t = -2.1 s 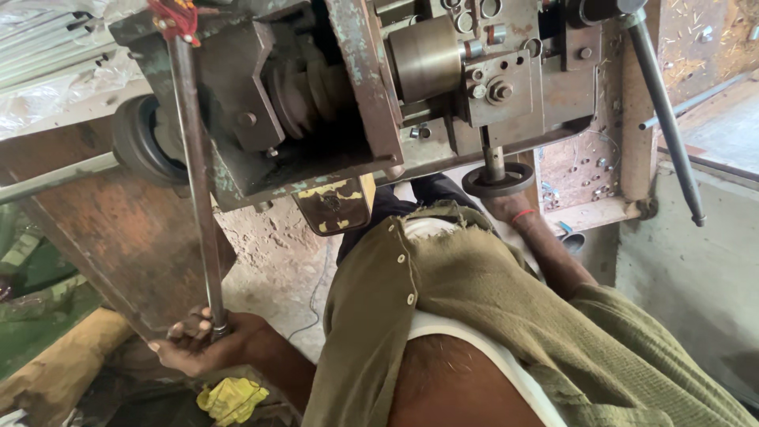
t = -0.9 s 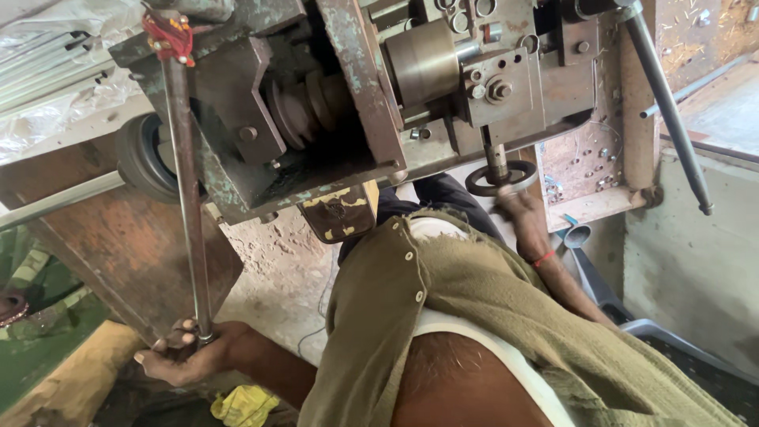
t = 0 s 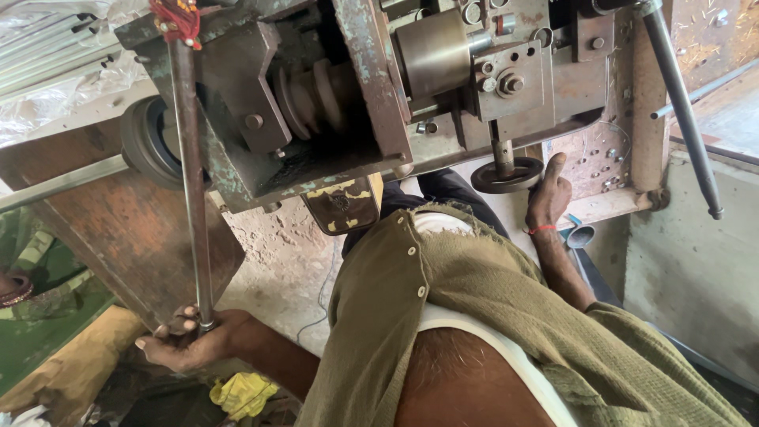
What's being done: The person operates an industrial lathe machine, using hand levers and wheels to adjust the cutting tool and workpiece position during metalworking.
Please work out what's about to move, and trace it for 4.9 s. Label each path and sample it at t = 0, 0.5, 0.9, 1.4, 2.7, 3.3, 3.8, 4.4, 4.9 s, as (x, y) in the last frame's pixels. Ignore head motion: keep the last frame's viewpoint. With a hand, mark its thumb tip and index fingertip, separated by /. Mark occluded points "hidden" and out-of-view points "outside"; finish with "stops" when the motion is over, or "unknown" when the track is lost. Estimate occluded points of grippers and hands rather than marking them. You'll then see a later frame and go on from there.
left hand: (138, 351)/(161, 330) (140, 347)/(155, 323) (141, 343)/(154, 325) (192, 311)/(159, 342) (137, 351)/(159, 330) (136, 352)/(158, 333) (180, 325)/(154, 341) (136, 350)/(160, 332) (144, 349)/(163, 332)
right hand: (563, 158)/(536, 192) (524, 172)/(513, 193) (526, 185)/(521, 192) (496, 180)/(494, 169) (562, 159)/(538, 194) (468, 193)/(476, 187) (487, 181)/(493, 177) (521, 179)/(516, 175) (562, 160)/(528, 178)

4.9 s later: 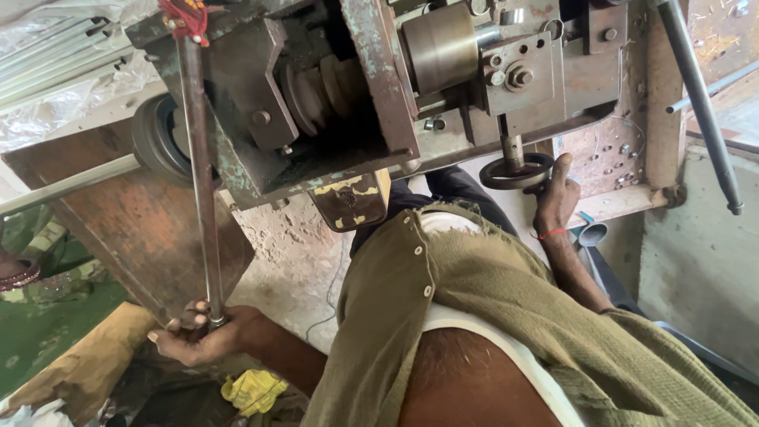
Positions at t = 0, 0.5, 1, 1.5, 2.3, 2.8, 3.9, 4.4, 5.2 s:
right hand: (569, 157)/(535, 175) (576, 152)/(547, 190) (509, 183)/(508, 195) (490, 198)/(490, 196) (477, 190)/(477, 189) (570, 157)/(539, 191) (474, 176)/(477, 181) (509, 176)/(500, 173) (532, 173)/(511, 193)

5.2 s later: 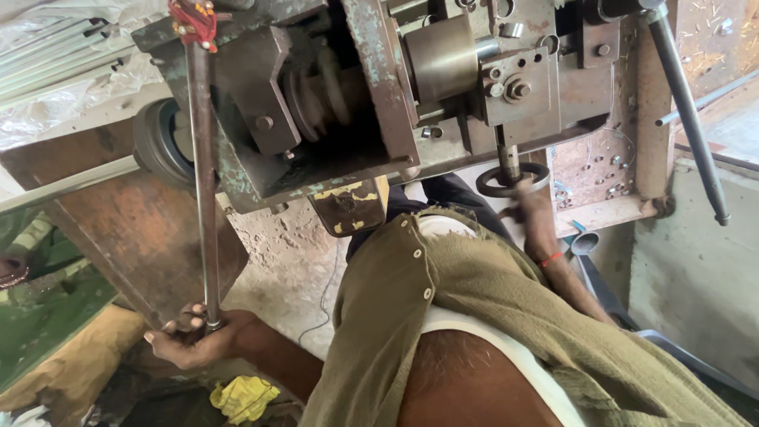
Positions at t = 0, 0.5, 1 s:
right hand: (528, 180)/(508, 199) (576, 161)/(551, 196) (565, 162)/(537, 197)

